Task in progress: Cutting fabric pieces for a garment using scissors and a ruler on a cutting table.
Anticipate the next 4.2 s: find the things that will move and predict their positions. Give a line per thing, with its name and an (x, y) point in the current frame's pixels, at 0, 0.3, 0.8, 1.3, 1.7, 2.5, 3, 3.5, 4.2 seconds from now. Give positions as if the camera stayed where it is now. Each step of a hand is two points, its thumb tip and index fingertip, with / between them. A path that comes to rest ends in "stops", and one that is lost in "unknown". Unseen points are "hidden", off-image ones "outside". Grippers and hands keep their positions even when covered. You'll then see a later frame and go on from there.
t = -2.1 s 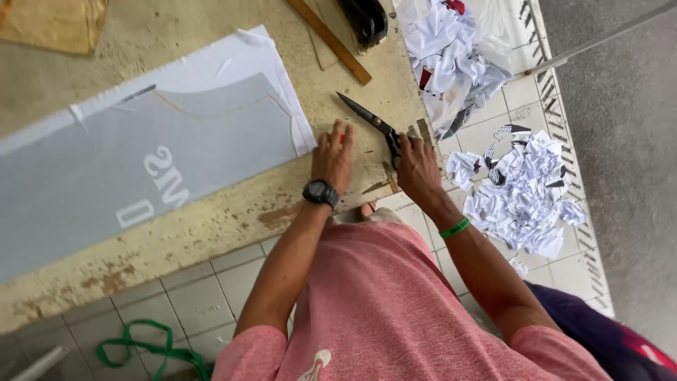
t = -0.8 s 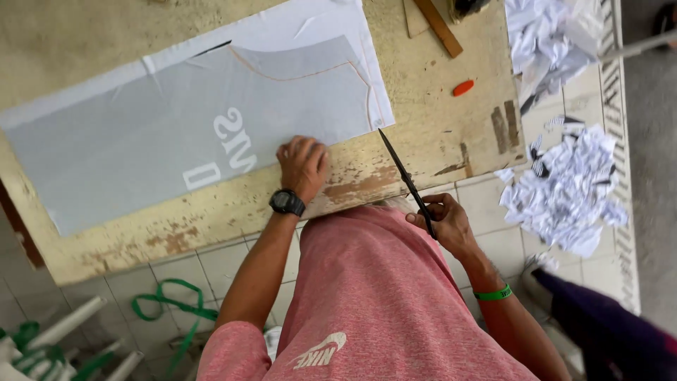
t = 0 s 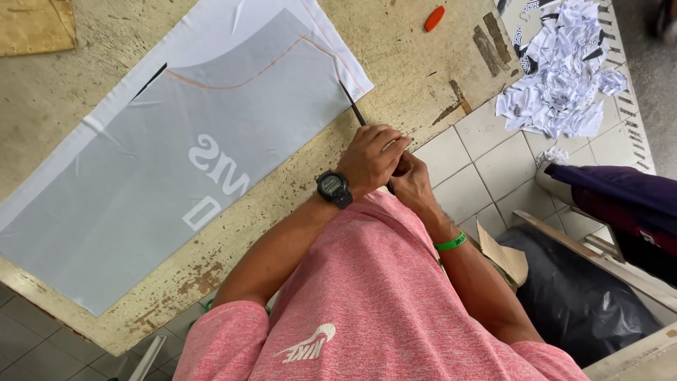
black tailor scissors: (358, 114) (376, 152) (373, 157) (365, 153) (356, 142) (341, 79) (366, 80) (329, 56) (371, 87)
left hand: (404, 149)/(409, 140) (414, 109)/(409, 64) (417, 123)/(418, 74) (408, 116)/(411, 69) (405, 105)/(408, 59) (408, 95)/(411, 63) (372, 119)/(372, 97) (397, 26)/outside (405, 15)/outside
right hand: (377, 173)/(386, 165) (368, 171)/(385, 170) (359, 168)/(378, 169) (349, 164)/(365, 162) (339, 156)/(361, 159) (347, 144)/(356, 152) (385, 112)/(397, 101) (372, 110)/(388, 95) (361, 102)/(378, 91)

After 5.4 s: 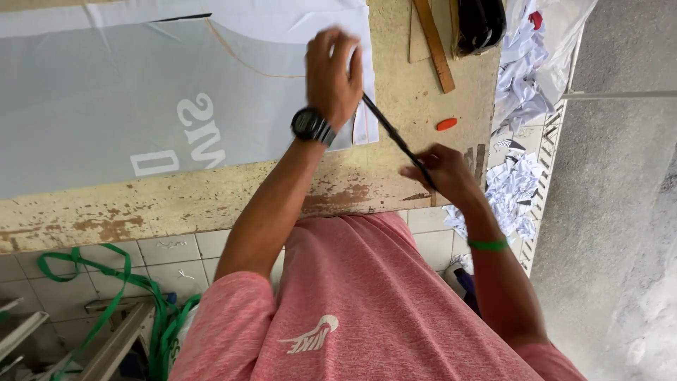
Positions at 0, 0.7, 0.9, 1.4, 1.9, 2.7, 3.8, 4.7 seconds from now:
black tailor scissors: (394, 134) (426, 126) (416, 100) (381, 70) (372, 66) (356, 68) (318, 78) (332, 103)
white curved fabric offcut: (365, 58) (313, 25) stops
left hand: (357, 48)/(357, 44) (355, 116)/(352, 91) (375, 153)/(371, 129) (358, 145)/(344, 113) (356, 145)/(344, 113) (356, 144)/(344, 112) (356, 145)/(343, 112) (307, 57)/(305, 63)
right hand: (401, 172)/(414, 168) (433, 176)/(451, 152) (438, 139)/(448, 109) (417, 91)/(411, 68) (412, 79)/(410, 61) (394, 85)/(393, 65) (347, 106)/(354, 81) (324, 120)/(340, 106)

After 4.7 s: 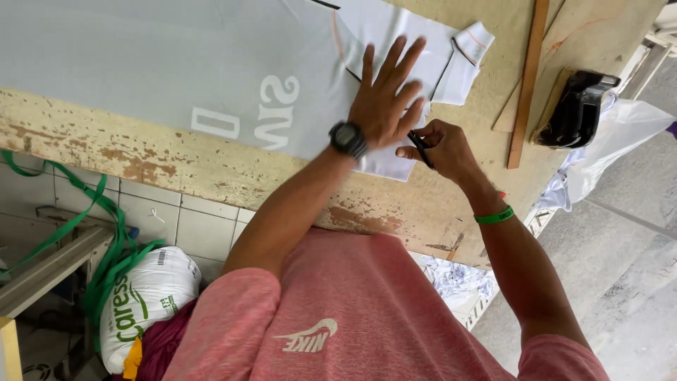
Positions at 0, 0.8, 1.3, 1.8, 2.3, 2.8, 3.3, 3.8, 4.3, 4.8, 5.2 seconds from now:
black tailor scissors: (414, 140) (381, 128) (366, 119) (352, 106) (338, 87) (333, 68) (353, 68) (457, 252) (480, 266) (508, 208) (497, 144)
grey-white printed fabric panel: (206, 69) (206, 69) (206, 69) (206, 69) (206, 69) (206, 69) (206, 69) (206, 69) (206, 69) (206, 54) (195, 65)
white curved fabric offcut: (432, 58) (432, 58) (432, 58) (432, 58) (432, 58) (432, 58) (432, 58) (457, 64) (615, 217) hidden hidden
left hand: (422, 96)/(413, 97) (425, 88)/(417, 25) (416, 87)/(413, 24) (406, 85)/(409, 20) (396, 76)/(406, 12) (397, 53)/outside outside (457, 73)/(485, 17) (623, 213)/(645, 185) (411, 177)/(418, 166) (410, 170)/(411, 144)
right hand: (400, 152)/(418, 145) (368, 153)/(394, 151) (345, 140)/(375, 145) (329, 128)/(361, 136) (316, 109)/(346, 123) (310, 90)/(337, 102) (334, 120)/(352, 125) (419, 269)/(425, 266) (437, 287)/(448, 268) (467, 232)/(481, 212) (478, 168)/(487, 151)

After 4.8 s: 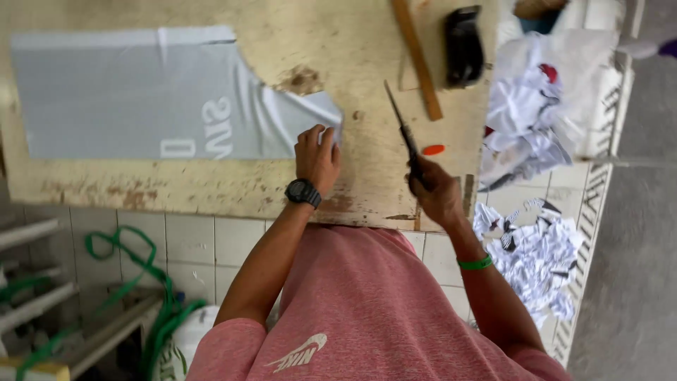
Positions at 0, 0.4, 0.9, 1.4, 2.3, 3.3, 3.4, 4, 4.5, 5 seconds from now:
black tailor scissors: (406, 134) (381, 87) (362, 87) (305, 112) (376, 99) (362, 96) stops
grey-white printed fabric panel: (164, 97) (160, 108) (159, 101) (158, 102) (156, 96) (150, 93) (148, 93) stops
left hand: (334, 145)/(332, 131) (336, 142)/(327, 117) (335, 138)/(329, 107) (298, 138)/(303, 116) (262, 80)/(257, 63) (205, 126)/(168, 92) stops
right hand: (402, 181)/(409, 159) (396, 122)/(397, 103) (381, 136)/(386, 113) (314, 160)/(343, 150) (376, 148)/(396, 128) (338, 101)/(341, 89) (340, 100)/(341, 90) (257, 146)/(279, 104) (224, 124)/(247, 76) (280, 135)/(307, 96)

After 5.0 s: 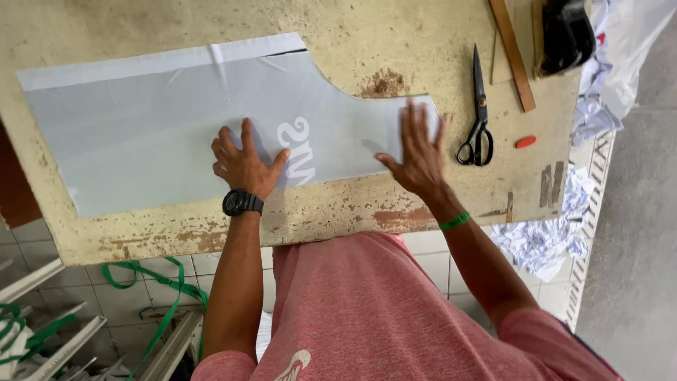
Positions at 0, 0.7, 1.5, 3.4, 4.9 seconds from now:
black tailor scissors: (480, 107) (473, 101) (343, 37) (273, 45) (238, 57)
left hand: (285, 153)/(244, 121) (164, 125)/(132, 125) (296, 44)/outside (265, 61)/(240, 26) unknown
right hand: (372, 151)/(399, 105) (461, 141)/(485, 127) (389, 57)/(388, 41) (316, 64)/(319, 47) (279, 72)/(283, 53)

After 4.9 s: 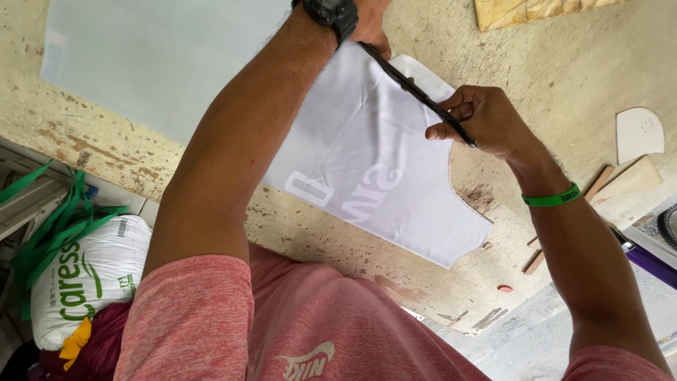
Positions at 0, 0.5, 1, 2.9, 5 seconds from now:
black tailor scissors: (408, 85) (394, 83) (375, 69) (317, 10) (330, 145)
right hand: (429, 134)/(440, 111) (414, 134)/(428, 115) (399, 123)/(415, 107) (343, 71)/(361, 45) (322, 208)/(359, 186)

